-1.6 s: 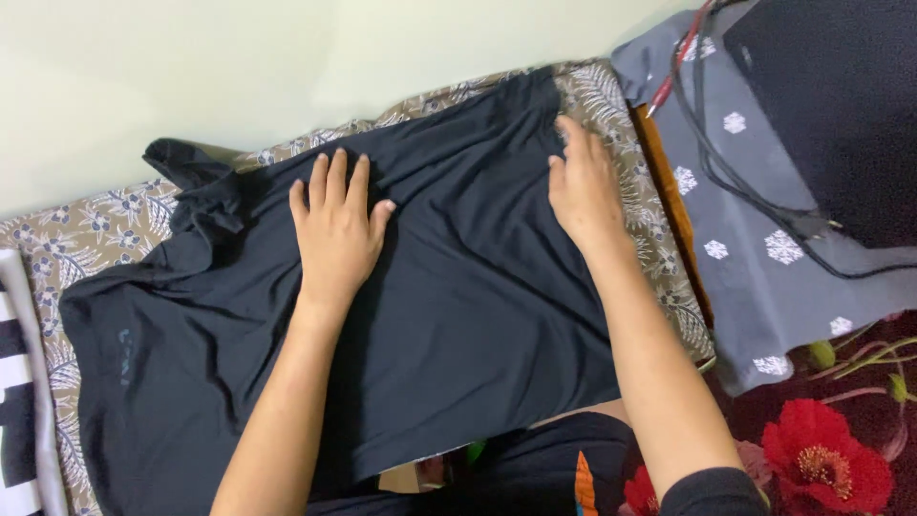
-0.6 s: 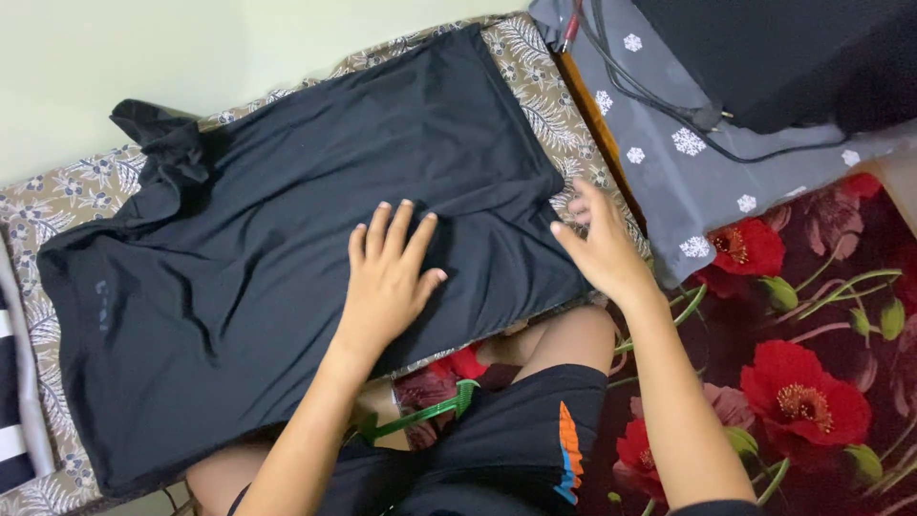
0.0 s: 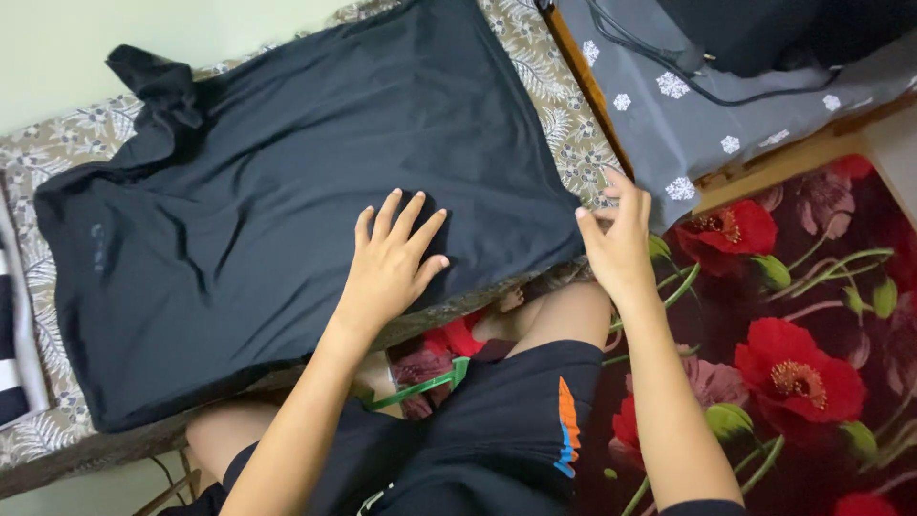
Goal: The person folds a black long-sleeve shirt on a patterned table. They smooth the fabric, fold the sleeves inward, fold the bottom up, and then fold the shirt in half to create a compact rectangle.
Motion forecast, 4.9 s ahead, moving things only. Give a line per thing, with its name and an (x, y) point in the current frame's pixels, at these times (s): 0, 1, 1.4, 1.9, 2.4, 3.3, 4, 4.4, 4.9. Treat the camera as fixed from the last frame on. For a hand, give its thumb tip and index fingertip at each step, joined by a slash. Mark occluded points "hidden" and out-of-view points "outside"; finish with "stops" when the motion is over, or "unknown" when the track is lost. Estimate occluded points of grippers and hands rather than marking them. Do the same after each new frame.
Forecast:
black shirt with small gray print: (308, 208) (267, 187) (254, 202) (226, 219) (206, 239) (263, 201) (285, 202) (302, 204) (309, 200)
left hand: (446, 258)/(442, 213) (309, 302)/(299, 267) (191, 341)/(176, 320) (99, 410)/(78, 434) (101, 437)/(64, 451) (266, 340)/(239, 314) (403, 282)/(387, 255) (449, 247)/(436, 258) (449, 245)/(443, 218)
right hand: (584, 213)/(608, 171) (403, 273)/(409, 270) (292, 342)/(275, 329) (218, 362)/(216, 355) (235, 394)/(210, 381) (359, 284)/(359, 280) (498, 245)/(496, 225) (529, 225)/(536, 227) (553, 247)/(569, 227)

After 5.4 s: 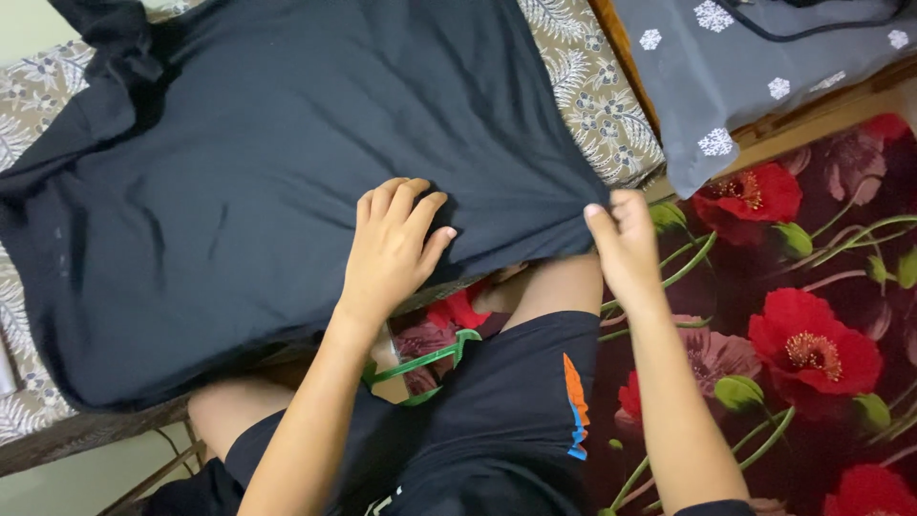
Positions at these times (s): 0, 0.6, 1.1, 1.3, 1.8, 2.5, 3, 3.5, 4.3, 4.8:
black shirt with small gray print: (294, 172) (275, 166) (265, 166) (254, 165) (234, 180) (202, 197) (220, 200) (278, 168) (299, 169) (295, 173)
left hand: (453, 229)/(445, 197) (368, 270)/(349, 244) (349, 283)/(332, 269) (331, 280)/(306, 240) (198, 325)/(158, 287) (44, 401)/(35, 424) (126, 331)/(88, 323) (326, 248)/(299, 207) (471, 215)/(460, 167) (496, 237)/(492, 176)
right hand: (588, 209)/(596, 200) (439, 256)/(437, 239) (434, 260)/(427, 245) (418, 262)/(399, 249) (253, 320)/(219, 296) (161, 365)/(167, 356) (237, 317)/(206, 302) (413, 237)/(408, 191) (566, 178)/(581, 171) (594, 181)/(601, 155)

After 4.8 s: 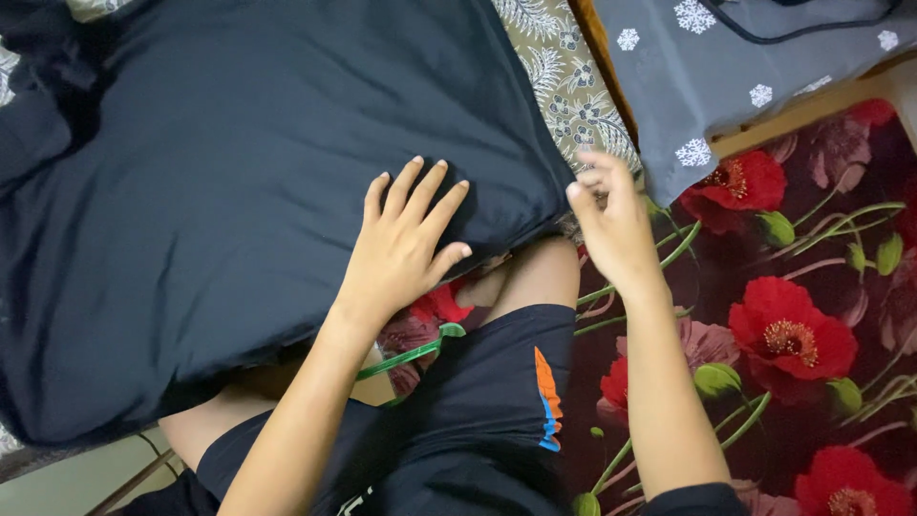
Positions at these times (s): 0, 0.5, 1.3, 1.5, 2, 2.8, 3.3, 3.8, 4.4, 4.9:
black shirt with small gray print: (258, 186) (267, 182) (254, 169) (250, 165) (228, 177) (263, 175) (230, 186) (221, 194) (223, 214) (248, 215)
left hand: (474, 246)/(467, 183) (463, 262)/(474, 203) (372, 261)/(343, 200) (367, 259)/(341, 200) (274, 297)/(239, 246) (53, 404)/outside (15, 416)/outside (2, 412)/outside (8, 301)/outside outside
right hand: (573, 185)/(580, 157) (571, 207)/(591, 156) (527, 188)/(540, 156) (429, 211)/(432, 161) (397, 203)/(405, 149) (208, 362)/(172, 347) (133, 394)/(135, 385) (121, 395)/(67, 373) (97, 235)/(46, 194) outside

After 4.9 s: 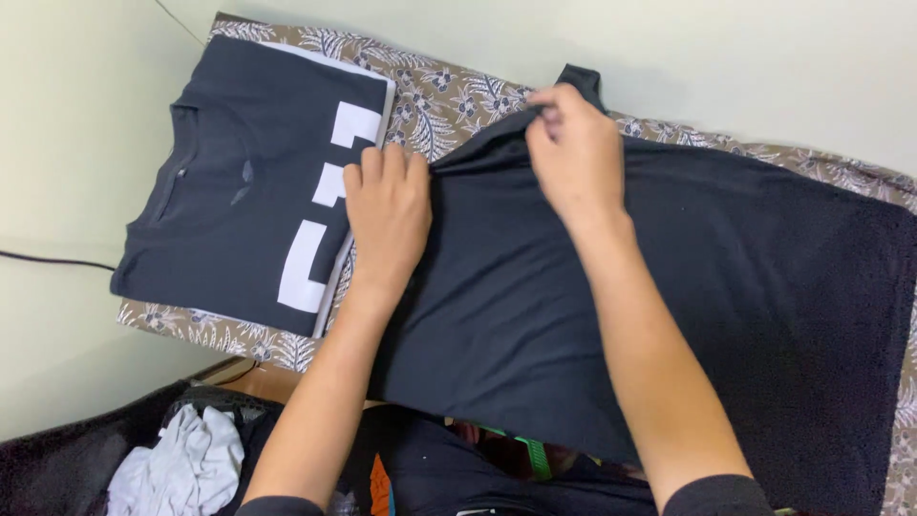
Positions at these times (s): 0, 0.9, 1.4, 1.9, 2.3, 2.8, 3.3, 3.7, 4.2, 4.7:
black shirt with small gray print: (630, 301) (615, 295) (643, 302) (615, 290) (639, 281) (646, 286) (669, 293) (639, 286) stops
left hand: (418, 171)/(415, 166) (534, 125)/(528, 78) (580, 139)/(600, 88) (672, 195)/(693, 138) (702, 190)/(712, 125) (803, 235)/(809, 169) (808, 224)/(811, 151) (823, 220)/(816, 150) (827, 228)/(811, 146) (777, 333)/(797, 279)
right hand: (542, 126)/(534, 98) (624, 147)/(631, 132) (674, 152)/(675, 127) (843, 181)/(858, 166) outside outside outside (868, 226)/outside (895, 257)/outside (831, 347)/(885, 310)

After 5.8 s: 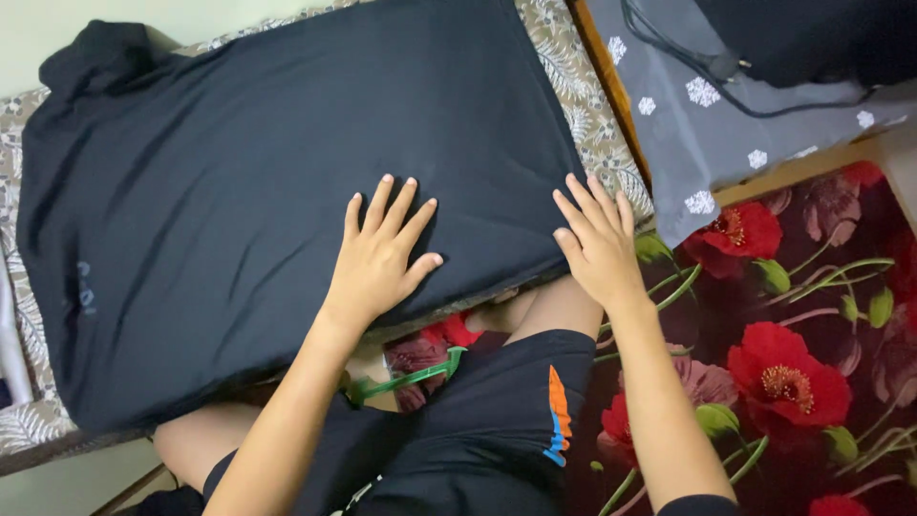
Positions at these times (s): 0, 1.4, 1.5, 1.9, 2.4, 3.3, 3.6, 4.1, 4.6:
black shirt with small gray print: (301, 208) (301, 208) (301, 208) (301, 208) (244, 213) (189, 227) (189, 227) (191, 213) (211, 210)
left hand: (442, 258)/(433, 202) (288, 329)/(255, 276) (265, 338)/(235, 290) (171, 360)/(146, 329) (61, 393)/(37, 421) (123, 320)/(57, 302) (100, 301)/(35, 290) (99, 201)/(44, 177) (93, 195)/(20, 177)
right hand: (556, 228)/(552, 192) (313, 315)/(291, 260) (294, 319)/(270, 265) (233, 319)/(205, 278) (159, 368)/(123, 331) (163, 335)/(120, 307) (169, 321)/(141, 285) (91, 136)/(51, 89) (124, 74)/(106, 61)

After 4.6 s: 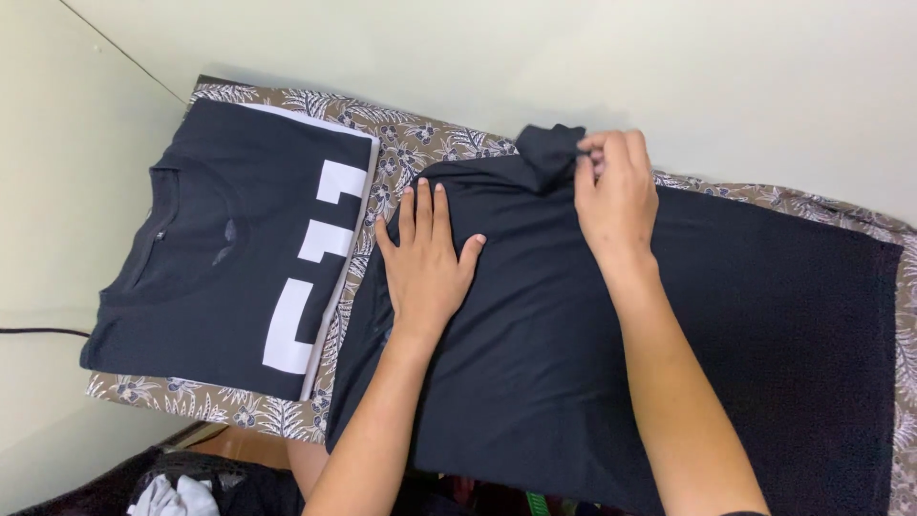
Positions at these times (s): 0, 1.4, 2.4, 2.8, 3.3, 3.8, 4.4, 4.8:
black shirt with small gray print: (602, 337) (626, 318) (624, 321) (638, 323) (652, 332) (642, 342) (646, 344) (642, 356)
left hand: (483, 236)/(439, 189) (508, 173)/(502, 157) (483, 143)/(475, 144) (486, 135)/(480, 142) (500, 141)/(502, 120) (522, 157)/(529, 122) (450, 62)/(447, 64) (464, 167)/(461, 158)
right hand: (580, 159)/(584, 148) (526, 195)/(539, 151) (583, 141)/(600, 122) (560, 155)/(576, 146) (561, 166)/(577, 163) (563, 158)/(576, 159) (570, 97)/(593, 102) (585, 167)/(587, 153)

